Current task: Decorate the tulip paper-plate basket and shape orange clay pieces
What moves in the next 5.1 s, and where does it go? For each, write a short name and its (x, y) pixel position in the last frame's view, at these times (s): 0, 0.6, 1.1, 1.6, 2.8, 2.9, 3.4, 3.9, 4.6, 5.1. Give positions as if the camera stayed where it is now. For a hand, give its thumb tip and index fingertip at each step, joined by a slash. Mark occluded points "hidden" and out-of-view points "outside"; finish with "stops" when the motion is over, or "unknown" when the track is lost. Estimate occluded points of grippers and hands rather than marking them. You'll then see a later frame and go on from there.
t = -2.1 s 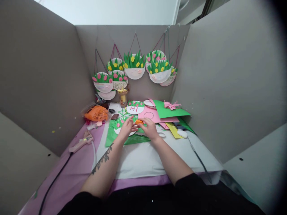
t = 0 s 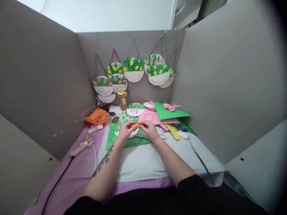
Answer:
orange clay lump: (138, 125) (135, 125) (134, 126) (129, 117) (125, 120) (127, 121) (126, 124) (124, 120) (126, 120) (134, 126)
small orange clay strip: hidden hidden hidden (142, 121) (133, 130) (133, 130) (136, 121) (148, 118) (143, 121) hidden
left hand: (137, 126)/(137, 123) (137, 126)/(136, 120) (138, 127)/(138, 129) (129, 119)/(128, 115) (125, 119)/(124, 117) (126, 120)/(124, 117) (126, 122)/(123, 120) (124, 119)/(123, 118) (127, 121)/(124, 118) (133, 124)/(134, 121)
right hand: (139, 126)/(138, 123) (139, 126)/(137, 124) (137, 129)/(134, 128) (141, 121)/(141, 120) (137, 128)/(131, 123) (137, 128)/(132, 123) (138, 122)/(136, 120) (150, 118)/(149, 116) (145, 121)/(145, 120) (135, 127)/(133, 121)

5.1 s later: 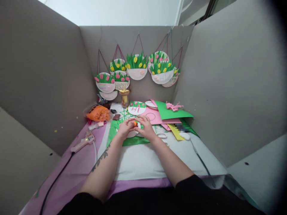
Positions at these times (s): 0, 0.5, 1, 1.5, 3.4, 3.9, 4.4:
left hand: (135, 122)/(135, 119) (136, 124)/(139, 122) (138, 123)/(139, 116) (118, 120)/(131, 112) (120, 113)/(132, 106) (122, 117)/(131, 110) (116, 116)/(123, 107)
right hand: (136, 126)/(134, 120) (133, 129)/(136, 122) (134, 127)/(138, 113) (123, 144)/(132, 119) (120, 134)/(127, 111) (120, 133)/(125, 111) (116, 140)/(120, 112)

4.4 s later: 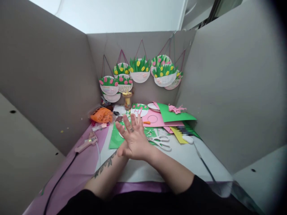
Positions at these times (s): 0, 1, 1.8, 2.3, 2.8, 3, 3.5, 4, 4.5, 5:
right hand: (118, 142)/(123, 115) (120, 140)/(120, 115) (120, 144)/(119, 119) (117, 143)/(119, 118) (118, 140)/(123, 115) (118, 143)/(120, 116) (117, 145)/(119, 118) (118, 144)/(117, 120) (118, 142)/(119, 118) (119, 140)/(122, 117)

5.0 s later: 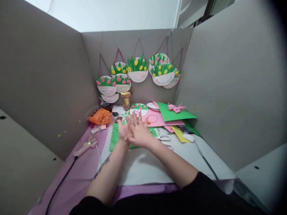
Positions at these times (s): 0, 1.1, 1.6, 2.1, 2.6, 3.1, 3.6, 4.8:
orange clay lump: hidden hidden hidden hidden (132, 129) (136, 125) (140, 129) (135, 137)
right hand: (119, 141)/(121, 118) (118, 143)/(116, 121) (119, 139)/(119, 118) (119, 131)/(120, 115) (141, 111)/(136, 105) (148, 120)/(144, 112) (140, 132)/(138, 127) (135, 137)/(134, 122)

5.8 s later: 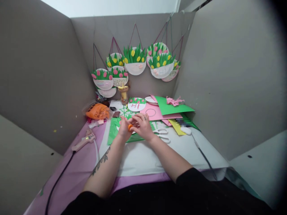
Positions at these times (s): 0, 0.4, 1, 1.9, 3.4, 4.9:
left hand: (121, 116)/(139, 114) (119, 115)/(132, 112) (119, 115)/(128, 111) (122, 116)/(131, 113) (123, 115)/(135, 113) unknown
right hand: (130, 127)/(131, 118) (131, 127)/(129, 121) (131, 128)/(128, 122) (130, 127)/(128, 119) (131, 125)/(129, 124) (131, 125)/(129, 125)

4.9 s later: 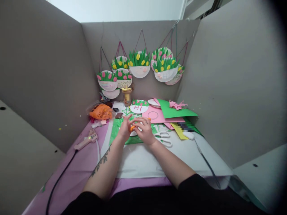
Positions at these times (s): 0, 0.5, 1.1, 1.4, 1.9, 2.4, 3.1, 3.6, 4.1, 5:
orange clay lump: (132, 128) (132, 128) (133, 127) (133, 127) (132, 128) (134, 125) (133, 126) (133, 126) (135, 124) (138, 121)
right hand: (134, 127)/(132, 126) (133, 129)/(132, 121) (134, 127)/(133, 126) (134, 128)/(132, 122) (134, 127)/(132, 126) (134, 127)/(132, 124) (134, 127)/(133, 121) (135, 126)/(132, 124) (138, 124)/(135, 122) (140, 121)/(141, 123)

